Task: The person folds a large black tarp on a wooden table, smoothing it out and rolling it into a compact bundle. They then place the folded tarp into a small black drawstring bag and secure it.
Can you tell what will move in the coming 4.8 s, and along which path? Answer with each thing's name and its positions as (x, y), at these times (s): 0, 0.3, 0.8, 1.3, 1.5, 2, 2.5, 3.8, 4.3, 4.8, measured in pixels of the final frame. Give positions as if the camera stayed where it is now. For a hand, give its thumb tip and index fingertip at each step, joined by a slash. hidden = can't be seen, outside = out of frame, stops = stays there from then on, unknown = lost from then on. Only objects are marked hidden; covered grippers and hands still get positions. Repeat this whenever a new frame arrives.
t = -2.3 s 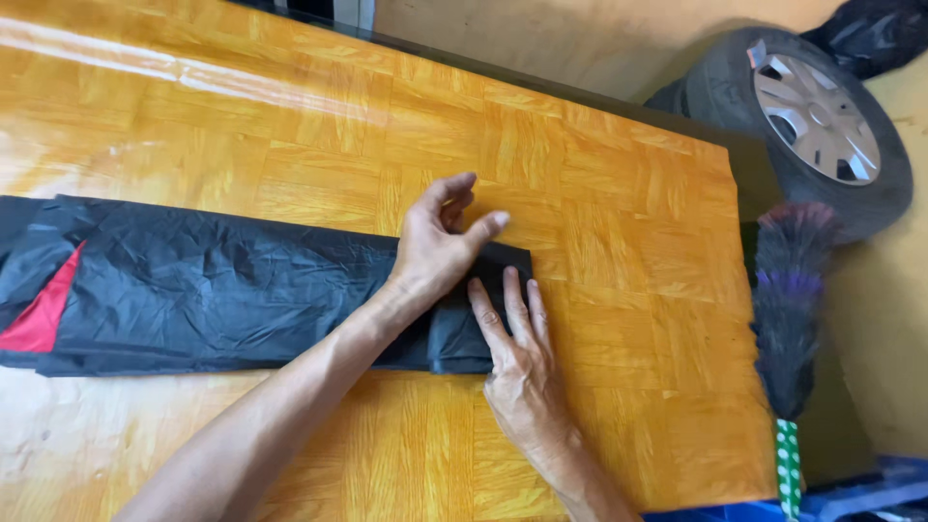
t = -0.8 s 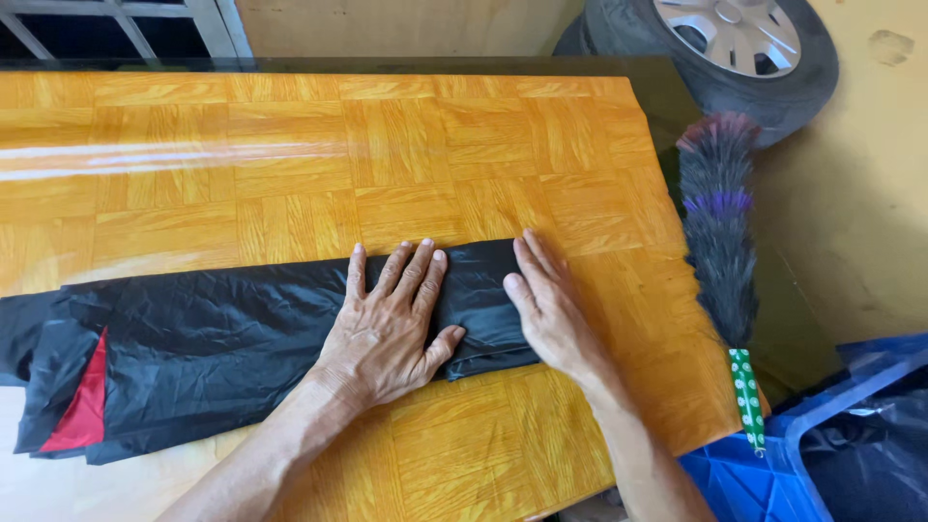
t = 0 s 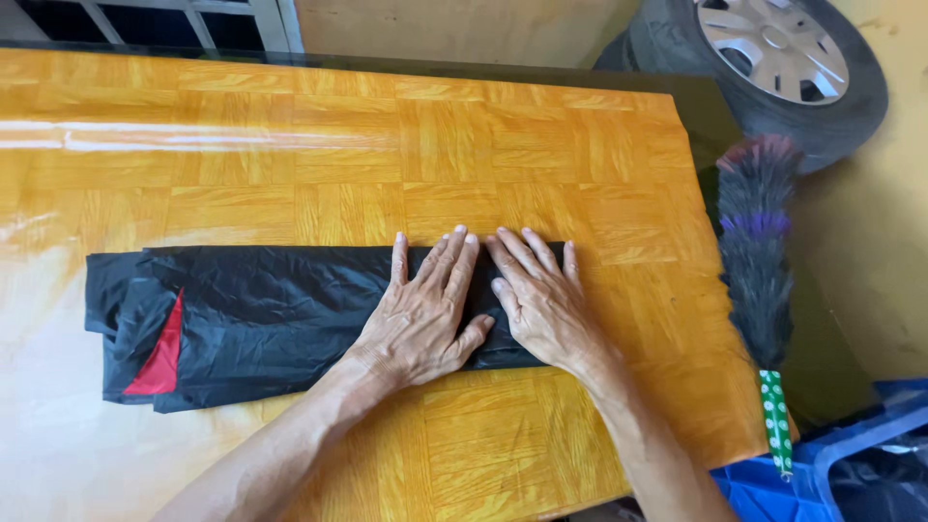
black tarp with red patch: (319, 316) (326, 317) (337, 313) (368, 322) (374, 324) (368, 318) (313, 322) (314, 316) (301, 295) (311, 296)
left hand: (487, 325)/(476, 240) (484, 305)/(477, 237) (471, 250)/(475, 240) (482, 249)/(467, 252) (478, 228)/(458, 221) (379, 338)/(362, 335) (303, 359)/(245, 404) (278, 327)/(236, 321) (272, 300)/(242, 295) (275, 296)/(228, 288)
right hand: (499, 285)/(487, 240) (489, 291)/(491, 240) (460, 325)/(495, 241) (461, 323)/(497, 242) (461, 325)/(496, 242) (463, 324)/(490, 244) (424, 342)/(460, 264) (411, 342)/(430, 257) stops

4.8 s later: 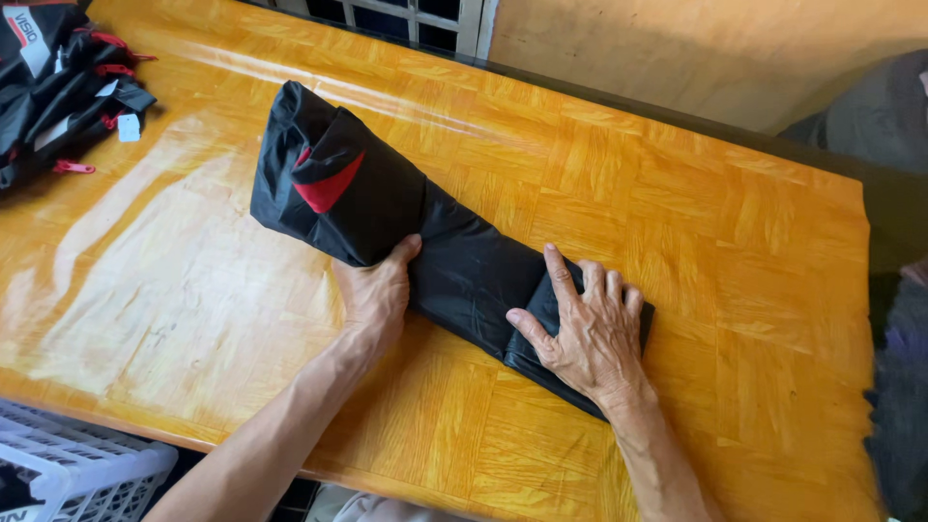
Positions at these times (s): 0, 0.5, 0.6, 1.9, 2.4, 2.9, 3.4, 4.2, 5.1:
black tarp with red patch: (442, 246) (468, 266) (474, 281) (525, 306) (519, 305) (519, 310) (517, 309) (524, 307) (580, 303)
left hand: (416, 237)/(386, 220) (397, 261)/(408, 261) (401, 261)/(409, 263) (519, 331)/(547, 273) (528, 319)/(559, 267) (526, 350)/(552, 292) (516, 410)/(550, 235) (543, 349)/(558, 266) (563, 309)/(582, 259)
right hand: (514, 317)/(549, 246) (512, 316)/(548, 247) (511, 318)/(546, 250) (527, 331)/(548, 257) (535, 327)/(574, 237) (555, 293)/(557, 239) (548, 293)/(555, 239) (540, 298)/(582, 255) (731, 257)/(647, 244)

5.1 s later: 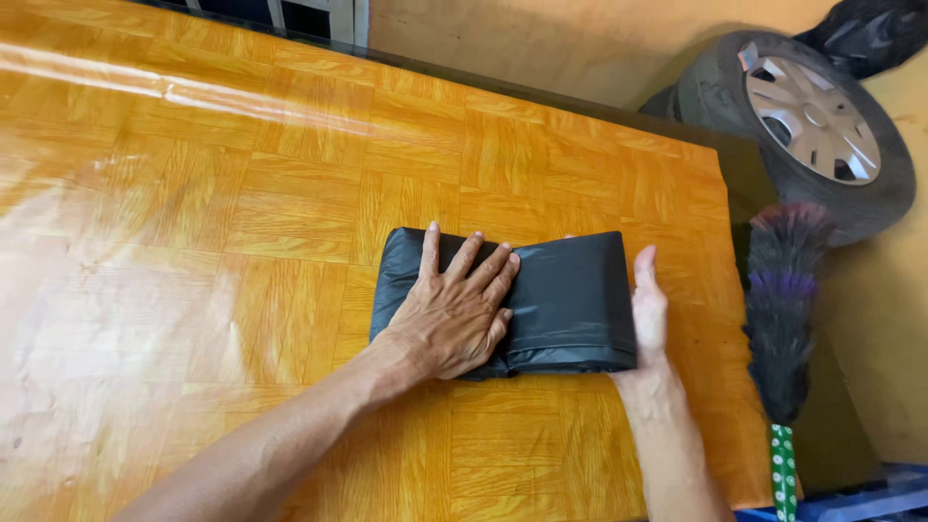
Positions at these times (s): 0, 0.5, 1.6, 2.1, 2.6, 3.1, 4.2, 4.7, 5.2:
black tarp with red patch: (519, 304) (492, 294) (421, 306) (428, 318) (425, 280) (414, 283) (441, 278) (449, 296) (396, 244)
left hand: (506, 316)/(515, 260) (480, 328)/(496, 230) (377, 285)/(392, 231) (416, 289)/(377, 257) (436, 340)/(396, 206) (430, 313)/(403, 277) (437, 311)/(390, 273) (424, 263)/(444, 209) (342, 215)/(332, 175)
right hand: (648, 243)/(571, 236) (567, 210)/(487, 215) (429, 214)/(442, 244) (392, 226)/(425, 254) (358, 322)/(433, 260) (351, 313)/(399, 276) (494, 227)/(503, 181) (461, 164)/(484, 230) (418, 200)/(442, 227)

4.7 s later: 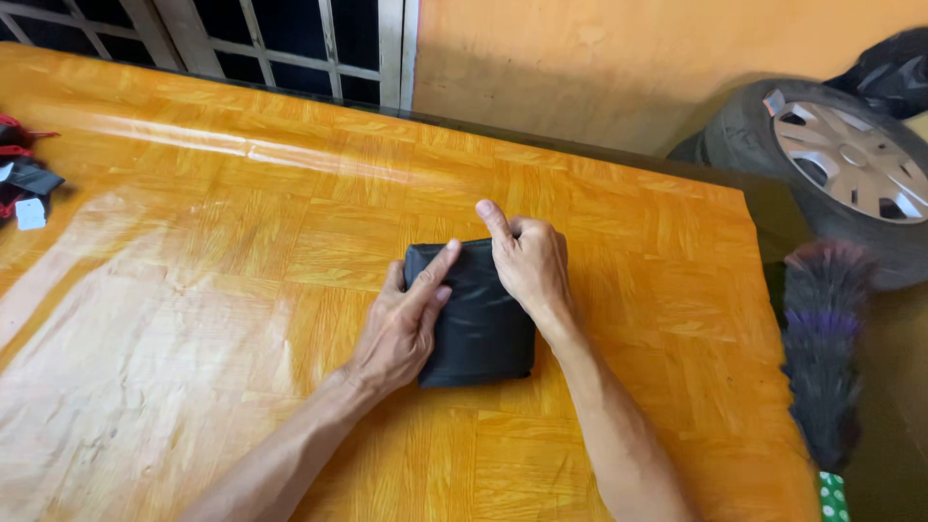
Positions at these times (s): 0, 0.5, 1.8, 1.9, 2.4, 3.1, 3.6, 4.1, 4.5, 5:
black tarp with red patch: (473, 316) (428, 273) (434, 139) (437, 136) (437, 121) (412, 150) (416, 149) (555, 183) (553, 183) (524, 242)
left hand: (450, 285)/(467, 238) (382, 247)/(375, 214) (377, 159)/(347, 137) (378, 159)/(342, 132) (381, 143)/(342, 106) (368, 174)/(361, 170) (356, 168)/(333, 150) (537, 227)/(540, 184) (571, 218)/(537, 198) (503, 226)/(475, 170)
right hand: (483, 200)/(506, 259) (447, 234)/(470, 258) (444, 224)/(461, 210) (448, 222)/(467, 215) (450, 234)/(453, 227) (419, 244)/(447, 218) (426, 241)/(446, 227) (638, 175)/(560, 179) (617, 157)/(546, 170) (566, 203)/(571, 203)

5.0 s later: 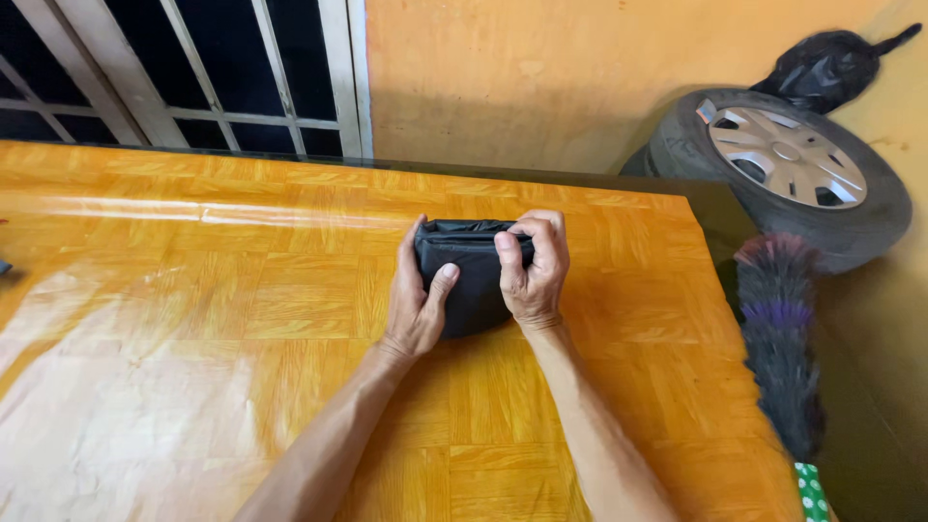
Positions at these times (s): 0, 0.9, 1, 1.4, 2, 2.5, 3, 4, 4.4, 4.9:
black tarp with red patch: (471, 276) (475, 286) (473, 284) (463, 306) (441, 298) (448, 303) (454, 285) (426, 335) (432, 321) (454, 277)
left hand: (449, 263)/(418, 212) (453, 267)/(430, 238) (435, 251)/(424, 232) (433, 252)/(438, 227) (418, 248)/(422, 226) (424, 253)/(428, 232) (424, 245)/(428, 230) (422, 232)/(416, 249) (394, 206)/(391, 197) (470, 247)/(423, 233)
right hand: (504, 235)/(511, 234) (510, 206)/(515, 238) (508, 199)/(510, 203) (475, 227)/(505, 223) (433, 259)/(483, 220) (441, 261)/(461, 236) (410, 323)/(431, 276) (423, 261)/(435, 283) (424, 259)/(426, 243) (513, 223)/(503, 232)

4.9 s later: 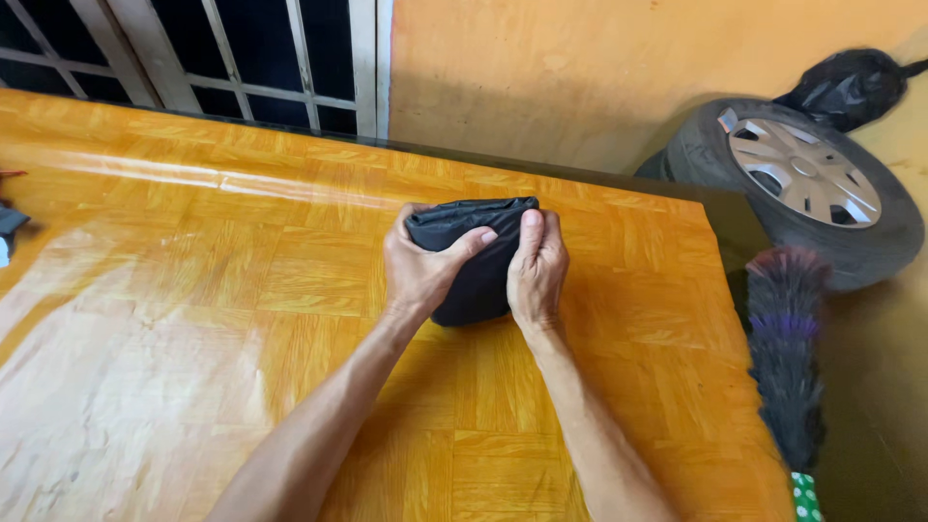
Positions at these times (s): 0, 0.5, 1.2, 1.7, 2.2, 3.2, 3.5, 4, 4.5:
black tarp with red patch: (473, 264) (468, 276) (476, 292) (473, 293) (474, 295) (478, 300) (482, 302) (482, 297) (464, 281)
left hand: (493, 234)/(446, 218) (484, 242)/(450, 232) (450, 222)/(429, 204) (495, 291)/(449, 247) (499, 293)/(484, 244) (497, 299)/(488, 248) (488, 288)/(481, 247) (486, 291)/(479, 243) (475, 253)/(449, 245)
right hand: (536, 215)/(524, 223) (522, 203)/(515, 239) (502, 216)/(502, 254) (488, 220)/(502, 253) (491, 222)/(502, 255) (490, 240)/(475, 228) (489, 242)/(513, 227) (476, 226)/(508, 253) (485, 207)/(506, 232)

